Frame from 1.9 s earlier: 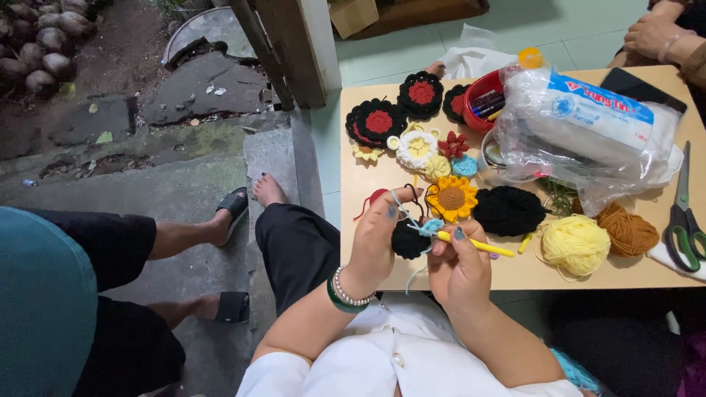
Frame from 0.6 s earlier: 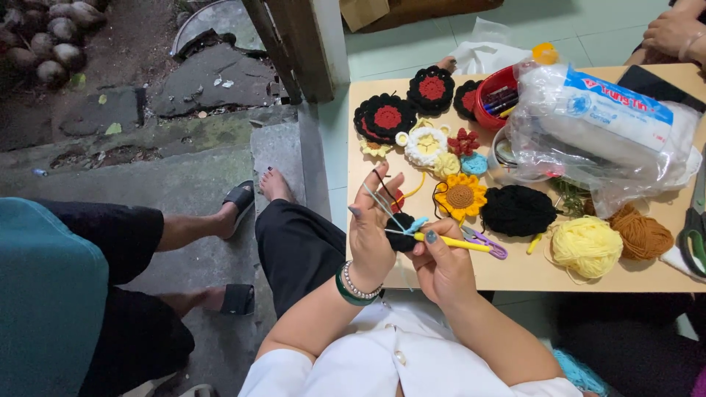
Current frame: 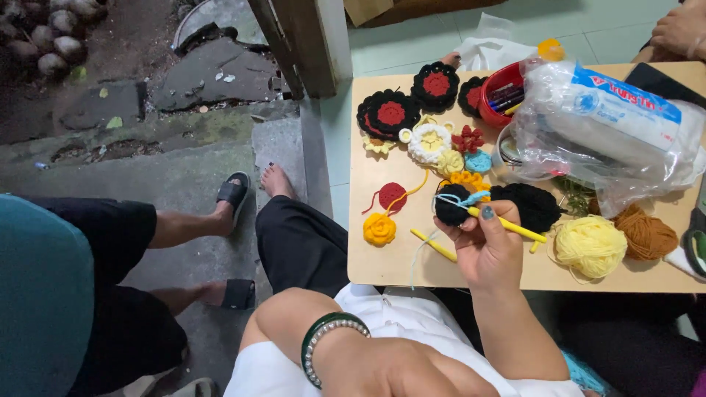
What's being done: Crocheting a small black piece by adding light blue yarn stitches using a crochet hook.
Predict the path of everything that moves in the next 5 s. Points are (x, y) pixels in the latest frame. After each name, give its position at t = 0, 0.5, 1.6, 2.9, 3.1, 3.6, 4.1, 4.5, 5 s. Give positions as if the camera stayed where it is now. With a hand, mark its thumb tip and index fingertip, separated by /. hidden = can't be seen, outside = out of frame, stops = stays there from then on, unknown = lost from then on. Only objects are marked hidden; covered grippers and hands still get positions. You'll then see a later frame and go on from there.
yellow-handled crochet hook: (499, 221) (511, 225) (485, 225) (483, 227) (487, 230) (491, 236) (489, 248) (486, 253) (484, 259)
black crochet piece with light blue yarn: (455, 204) (466, 205) (438, 222) (424, 222) (424, 221) (424, 219) (422, 222) stops
left hand: (413, 332)/(425, 312) (415, 369)/(431, 355) (435, 251)/(430, 191) (438, 238)/(420, 180) (437, 236)/(419, 177) (431, 233)/(420, 178) (429, 234)/(421, 180) (427, 237)/(422, 184) (426, 238)/(423, 186)
right hand: (485, 211)/(488, 211) (498, 213)/(499, 211) (465, 219)/(464, 217) (470, 217)/(466, 214) (471, 217)/(467, 214) (474, 223)/(469, 219) (465, 233)/(461, 226) (465, 242)/(465, 235) (458, 248)/(455, 241)

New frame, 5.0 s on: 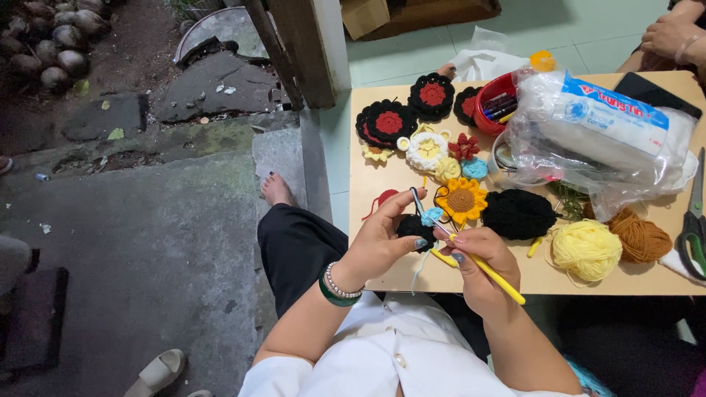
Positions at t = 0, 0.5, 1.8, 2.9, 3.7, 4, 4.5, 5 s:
yellow-handled crochet hook: (480, 261) (482, 264) (486, 265) (474, 268) (468, 242) (492, 254) (485, 244) (476, 246)
black crochet piece with light blue yarn: (417, 230) (416, 229) (421, 230) (416, 229) (428, 229) (455, 224) (443, 231) (436, 231)
left hand: (423, 242)/(419, 192) (422, 241)/(419, 191) (429, 247)/(407, 179) (425, 240)/(408, 183) (436, 246)/(408, 184) (410, 228)/(397, 207) (429, 263)/(431, 256) (432, 256)/(422, 215)
right hand: (454, 251)/(451, 244) (459, 251)/(455, 246) (463, 251)/(464, 250) (453, 251)/(453, 249) (457, 233)/(455, 228) (473, 228)/(480, 233) (464, 235)/(467, 233) (455, 233)/(457, 233)

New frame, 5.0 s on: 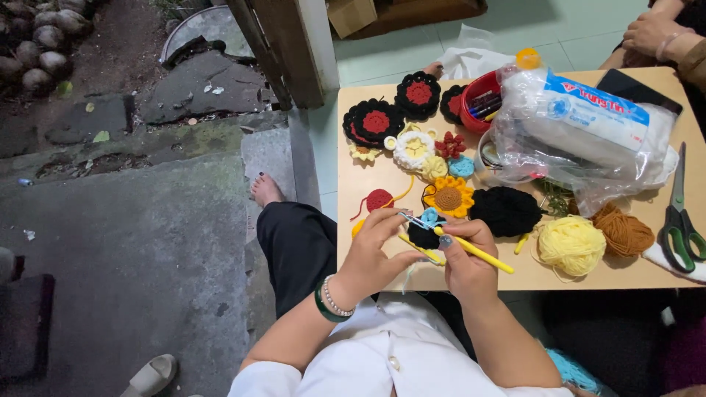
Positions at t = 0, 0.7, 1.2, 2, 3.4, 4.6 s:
yellow-handled crochet hook: (467, 245) (484, 251) (495, 257) (473, 283) (502, 254) (503, 279)
left hand: (423, 256)/(412, 215) (433, 255)/(422, 212) (427, 251)/(422, 213) (421, 244)/(414, 218) (426, 262)/(428, 228) (429, 260)/(428, 228)
right hand: (445, 232)/(447, 232) (468, 245)/(465, 242) (478, 251)/(475, 249) (452, 269)/(454, 264) (479, 250)/(480, 248) (475, 267)/(480, 262)

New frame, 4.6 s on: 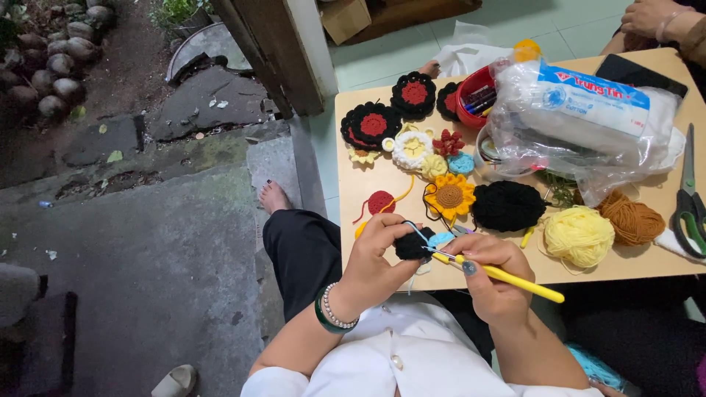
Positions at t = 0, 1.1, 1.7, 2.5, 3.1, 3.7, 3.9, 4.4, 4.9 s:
yellow-handled crochet hook: (496, 273) (450, 301) (442, 303) (459, 280) (488, 254) (508, 228) (516, 215) (510, 209) (507, 222)
black crochet piece with light blue yarn: (417, 243) (412, 240) (415, 242) (416, 242) (437, 247) (457, 235) (463, 225) (458, 222) (456, 237)
left hand: (424, 259)/(420, 227) (418, 250)/(410, 228) (422, 256)/(412, 232) (424, 255)/(409, 227) (372, 242)/(381, 251) (378, 194)/(391, 176) (400, 219)/(414, 210) (399, 239)/(409, 216) (372, 211)/(388, 200)
right hand: (467, 263)/(472, 258) (429, 284)/(434, 278) (423, 284)/(432, 284) (440, 269)/(441, 265) (458, 248)/(460, 246) (483, 228)/(484, 222) (493, 216)/(494, 211) (487, 210)/(488, 204) (482, 227)/(483, 222)

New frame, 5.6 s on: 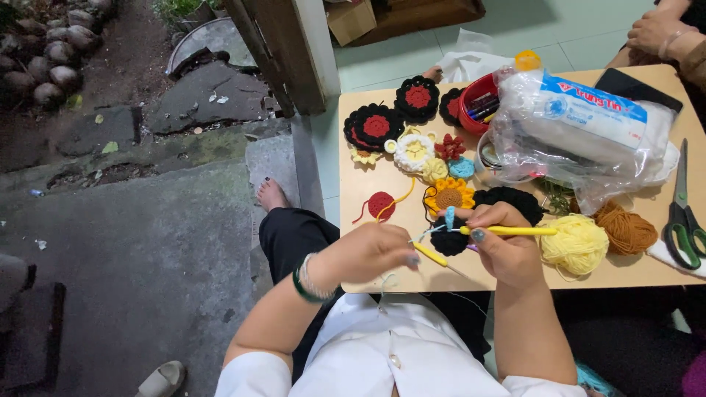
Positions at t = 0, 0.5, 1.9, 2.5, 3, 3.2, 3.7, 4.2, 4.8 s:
yellow-handled crochet hook: (501, 230) (468, 235) (453, 260) (449, 277) (443, 281) (444, 282) (443, 289) stops
black crochet piece with light blue yarn: (450, 235) (420, 223) (395, 235) (392, 238) (384, 239) (384, 237) (390, 238) (393, 244) (389, 241)
left hand: (420, 257)/(416, 268) (429, 235)/(405, 196) (396, 244)/(392, 206) (387, 245)/(391, 216) (377, 248)/(386, 218) (377, 245)/(385, 217) (383, 244)/(392, 217) (397, 237)/(400, 223) (388, 240)/(393, 220)
right hand: (469, 234)/(469, 229) (452, 225)/(453, 225) (439, 254)/(434, 249) (437, 266)/(430, 268) (424, 271)/(421, 270) (423, 273)/(422, 270) (431, 279)/(423, 271) (421, 277)/(421, 271) (430, 280)/(427, 276)

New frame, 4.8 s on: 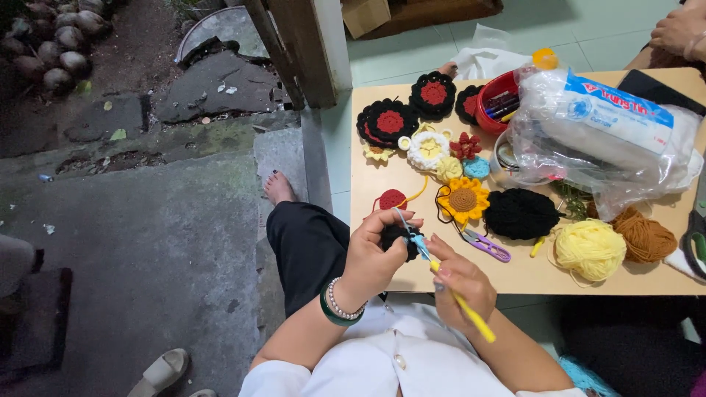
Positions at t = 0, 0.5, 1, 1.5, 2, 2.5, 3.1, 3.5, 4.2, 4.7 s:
yellow-handled crochet hook: (456, 294) (483, 276) (463, 294) (444, 295) (459, 285) (481, 275) (485, 268) (490, 274) (482, 282) (478, 284)
black crochet piece with light blue yarn: (400, 241) (404, 242) (407, 245) (410, 249) (415, 247) (410, 248) (410, 251) (411, 254) (407, 249) (407, 247)
left hand: (399, 240)/(406, 220) (402, 240)/(412, 222) (412, 239)/(411, 223) (409, 238)/(414, 222) (414, 238)/(417, 220) (408, 236)/(415, 219) (410, 241)/(418, 221) (411, 241)/(424, 223) (410, 241)/(418, 223) (408, 243)/(419, 227)
right hand: (442, 283)/(439, 279) (464, 268)/(463, 264) (449, 288)/(444, 277) (427, 279)/(434, 280) (446, 277)/(444, 271) (470, 268)/(465, 263) (468, 269)/(465, 257) (470, 273)/(466, 267) (461, 272)/(461, 265) (460, 273)/(459, 265)

